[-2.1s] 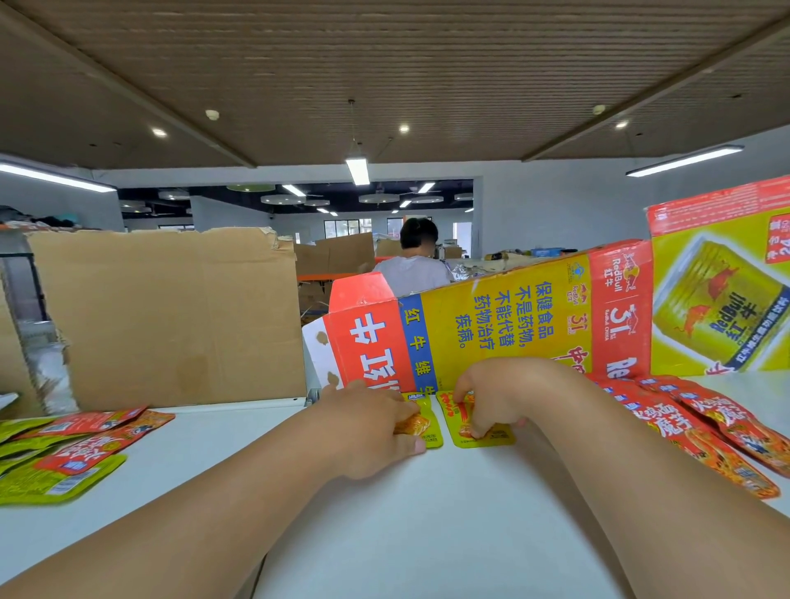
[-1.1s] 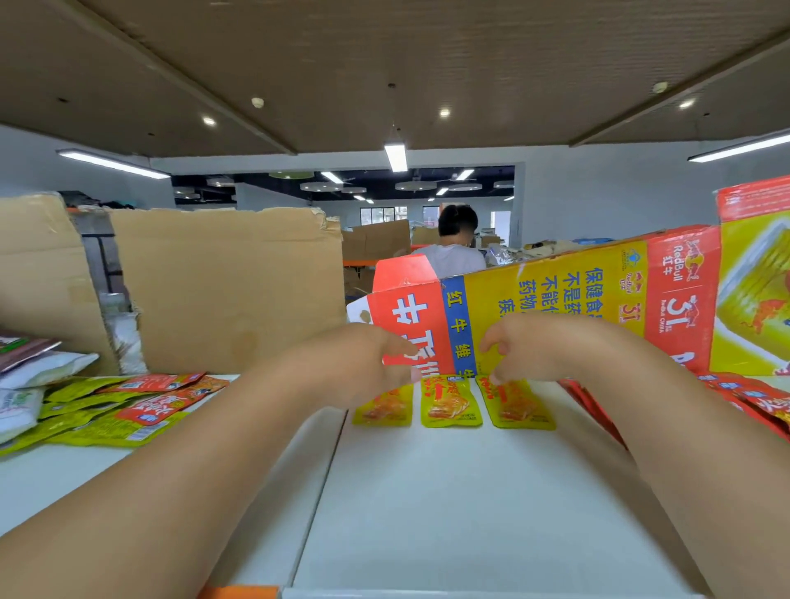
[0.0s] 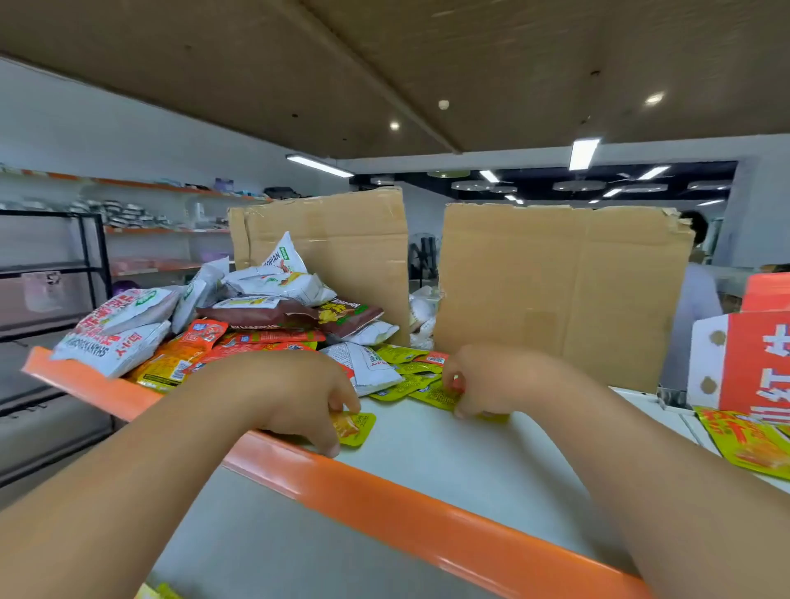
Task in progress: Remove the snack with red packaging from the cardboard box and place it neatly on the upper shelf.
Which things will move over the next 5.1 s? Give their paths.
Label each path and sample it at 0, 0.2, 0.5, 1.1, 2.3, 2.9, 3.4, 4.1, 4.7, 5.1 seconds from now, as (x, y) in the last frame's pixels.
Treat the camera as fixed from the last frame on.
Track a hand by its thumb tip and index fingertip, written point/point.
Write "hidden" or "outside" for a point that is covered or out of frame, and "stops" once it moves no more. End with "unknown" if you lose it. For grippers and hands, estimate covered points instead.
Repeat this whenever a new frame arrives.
yellow snack packet: hidden (386, 431) (428, 431) (414, 435) (403, 404) (392, 383) (469, 374) outside outside outside
yellow snack packet: (444, 398) (444, 398) (452, 383) (477, 423) (490, 407) (504, 375) (621, 391) outside outside outside
right hand: (466, 413)/(461, 399) (469, 404)/(463, 400) (477, 374)/(474, 382) (481, 407)/(491, 407) (459, 415)/(460, 382) (480, 381)/(494, 354) (599, 394)/(630, 371) outside outside outside

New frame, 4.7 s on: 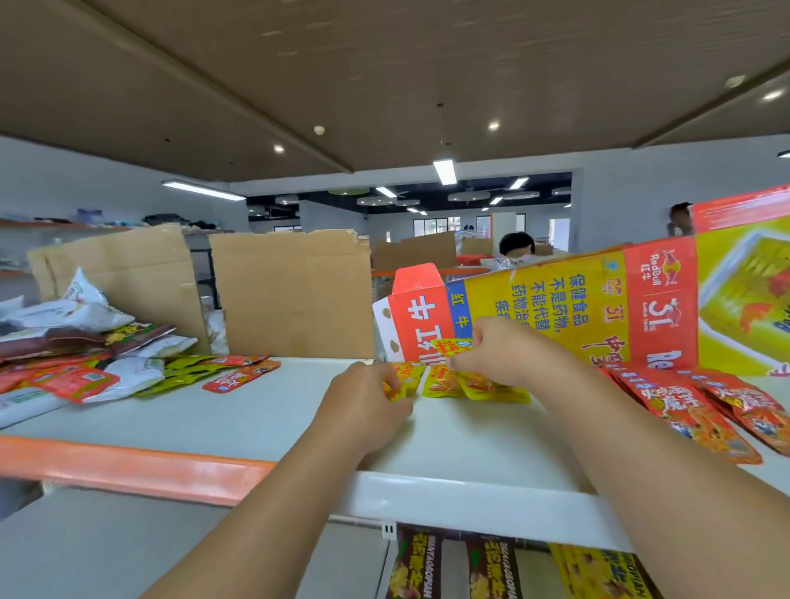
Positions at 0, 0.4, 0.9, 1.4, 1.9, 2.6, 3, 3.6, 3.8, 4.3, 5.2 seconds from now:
yellow snack packet: (402, 379) (393, 353) (413, 368) (411, 368) (412, 369) (413, 369) (403, 390) stops
yellow snack packet: (481, 375) (472, 357) (482, 372) (486, 371) (485, 373) (487, 371) (490, 375) (458, 363) (449, 364) (439, 385) (441, 387)
left hand: (405, 396)/(401, 388) (399, 358)/(393, 350) (412, 372)/(407, 369) (421, 369)/(412, 361) (415, 372)/(409, 363) (413, 376)/(404, 365) (421, 349)/(402, 343) (397, 351)/(405, 346) (405, 362)/(412, 354) (403, 382)/(417, 365) (403, 385)/(403, 380)
right hand: (450, 359)/(480, 353) (446, 344)/(474, 339) (450, 355)/(478, 351) (454, 351)/(480, 348) (453, 355)/(477, 350) (456, 356)/(483, 353) (460, 356)/(487, 350) (435, 349)/(458, 349) (428, 352)/(452, 349) (425, 371)/(441, 367) (418, 373)/(455, 370)

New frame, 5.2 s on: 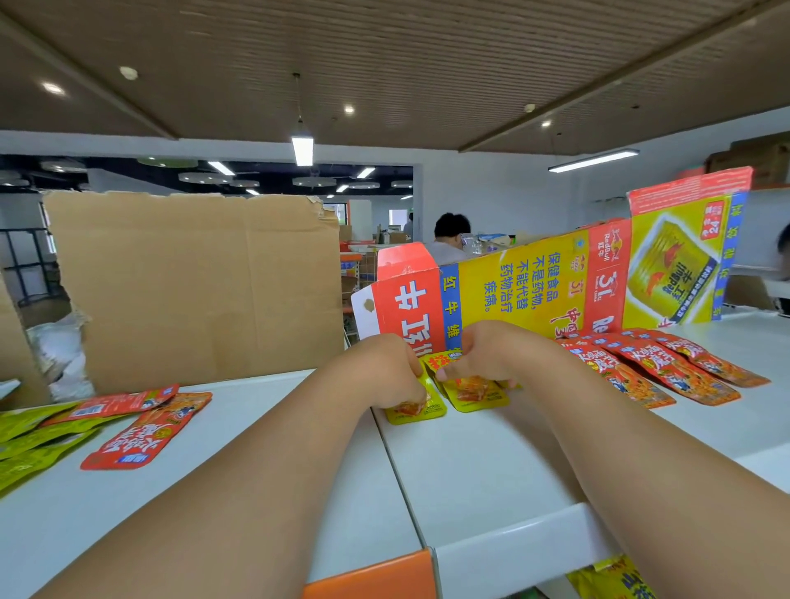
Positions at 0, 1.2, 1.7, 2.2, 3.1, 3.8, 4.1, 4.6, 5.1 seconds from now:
yellow snack packet: hidden hidden hidden outside hidden (40, 409) (15, 489) (30, 536) (73, 528)
red snack packet: (147, 431) (147, 431) (147, 431) (147, 431) (157, 449) (171, 400) (176, 380) (186, 355) (186, 381)
left hand: (419, 390)/(411, 384) (400, 361)/(410, 355) (274, 378)/(273, 386) outside (6, 456)/outside outside (38, 401)/(16, 418) (22, 456)/(59, 434) outside/(94, 506)
right hand: (435, 372)/(470, 361) (408, 355)/(423, 355) (375, 358)/(384, 361) (182, 381)/(191, 386) (94, 442)/(128, 439) (148, 410)/(154, 414) (183, 335)/(190, 357) (204, 322)/(185, 326) (226, 348)/(179, 339)

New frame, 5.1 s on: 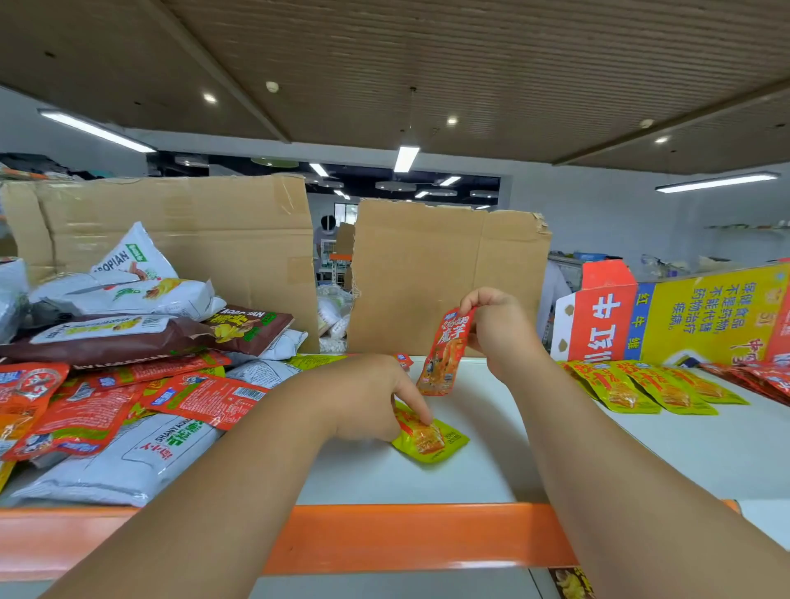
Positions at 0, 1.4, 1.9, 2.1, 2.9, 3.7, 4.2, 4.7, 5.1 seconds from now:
yellow snack packet: (426, 437) (428, 409) (440, 404) (440, 386) (690, 380) (784, 381) (766, 389) (768, 390) (775, 391)
red snack packet: (447, 351) (483, 409) (477, 389) (490, 365) (747, 362) outside (779, 349) (780, 357) (781, 360)
left hand: (392, 431)/(441, 425) (431, 423)/(414, 402) (433, 422)/(423, 398) (437, 403)/(423, 378) (682, 395)/(642, 374) (759, 370)/(713, 356) (741, 371)/(700, 362) (740, 376)/(698, 371) (746, 374)/(697, 368)
right hand: (486, 330)/(463, 318) (452, 409)/(461, 389) (450, 384)/(456, 361) (465, 358)/(470, 338) (742, 350)/(743, 332) outside (787, 342)/(783, 327) (786, 350)/(781, 334) (785, 352)/(781, 336)

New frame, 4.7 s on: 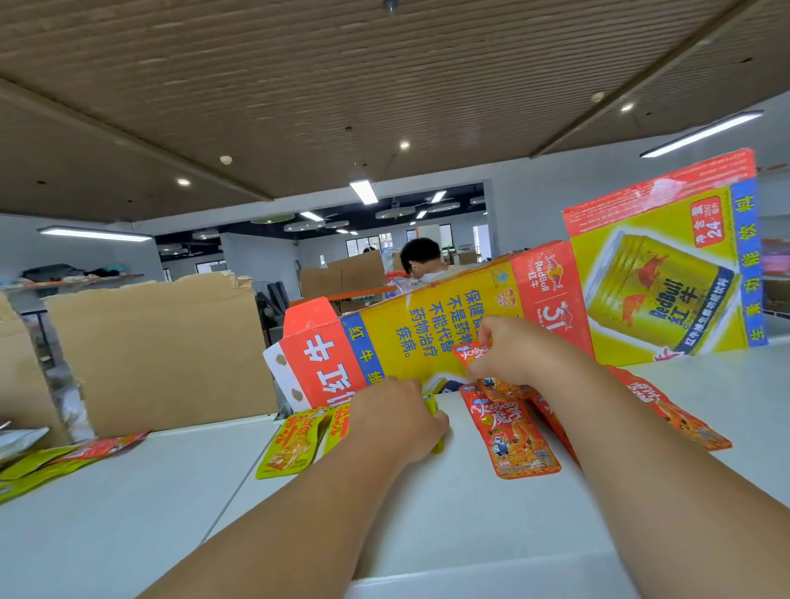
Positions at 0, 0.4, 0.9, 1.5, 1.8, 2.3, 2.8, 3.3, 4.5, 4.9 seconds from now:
red snack packet: (492, 373) (494, 377) (500, 378) (566, 417) (519, 443) (502, 441) (499, 439) (494, 433) hidden hidden
left hand: (441, 405)/(413, 403) (443, 402)/(410, 400) (448, 377)/(426, 372) (477, 368)/(464, 359) (447, 373)/(445, 378) (439, 380)/(439, 383) (439, 383)/(443, 393) (449, 390)/(448, 395) (54, 436)/(73, 426) outside
right hand: (470, 369)/(482, 348) (470, 372)/(483, 350) (475, 370)/(487, 349) (517, 388)/(538, 369) (497, 430)/(514, 406) (490, 451)/(510, 426) (488, 449)/(508, 425) (485, 433)/(509, 415) (143, 387)/(156, 373) (29, 418)/(42, 412)

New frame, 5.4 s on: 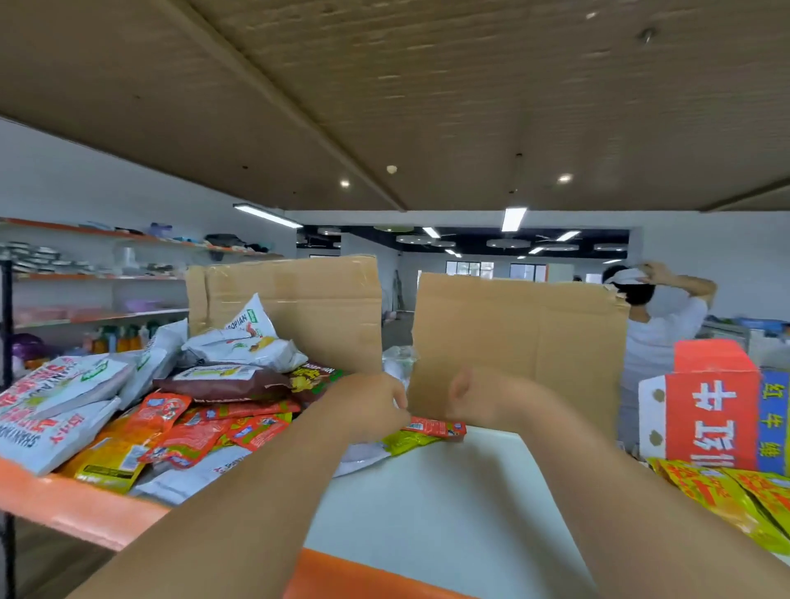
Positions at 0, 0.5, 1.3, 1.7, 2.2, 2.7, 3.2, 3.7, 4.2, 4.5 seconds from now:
yellow snack packet: (409, 440) (422, 440) (438, 415) (432, 477) (449, 479) (437, 470) (446, 458) (471, 414) (747, 472) (771, 514)
red snack packet: (436, 429) (446, 434) (489, 391) (514, 436) (522, 478) (527, 478) (526, 471) (537, 414) outside outside
left hand: (406, 413)/(398, 418) (399, 448)/(401, 434) (399, 386)/(421, 388) (438, 462)/(433, 446) (413, 457)/(471, 463) (452, 477)/(443, 453) (445, 471)/(443, 444) (484, 424)/(472, 404) (768, 487)/(730, 468) outside/(746, 478)
right hand: (458, 410)/(470, 415) (457, 442)/(457, 442) (520, 377)/(504, 379) (528, 392)/(523, 406) (500, 447)/(504, 441) (480, 472)/(494, 447) (486, 463)/(491, 439) (515, 396)/(525, 387) outside outside

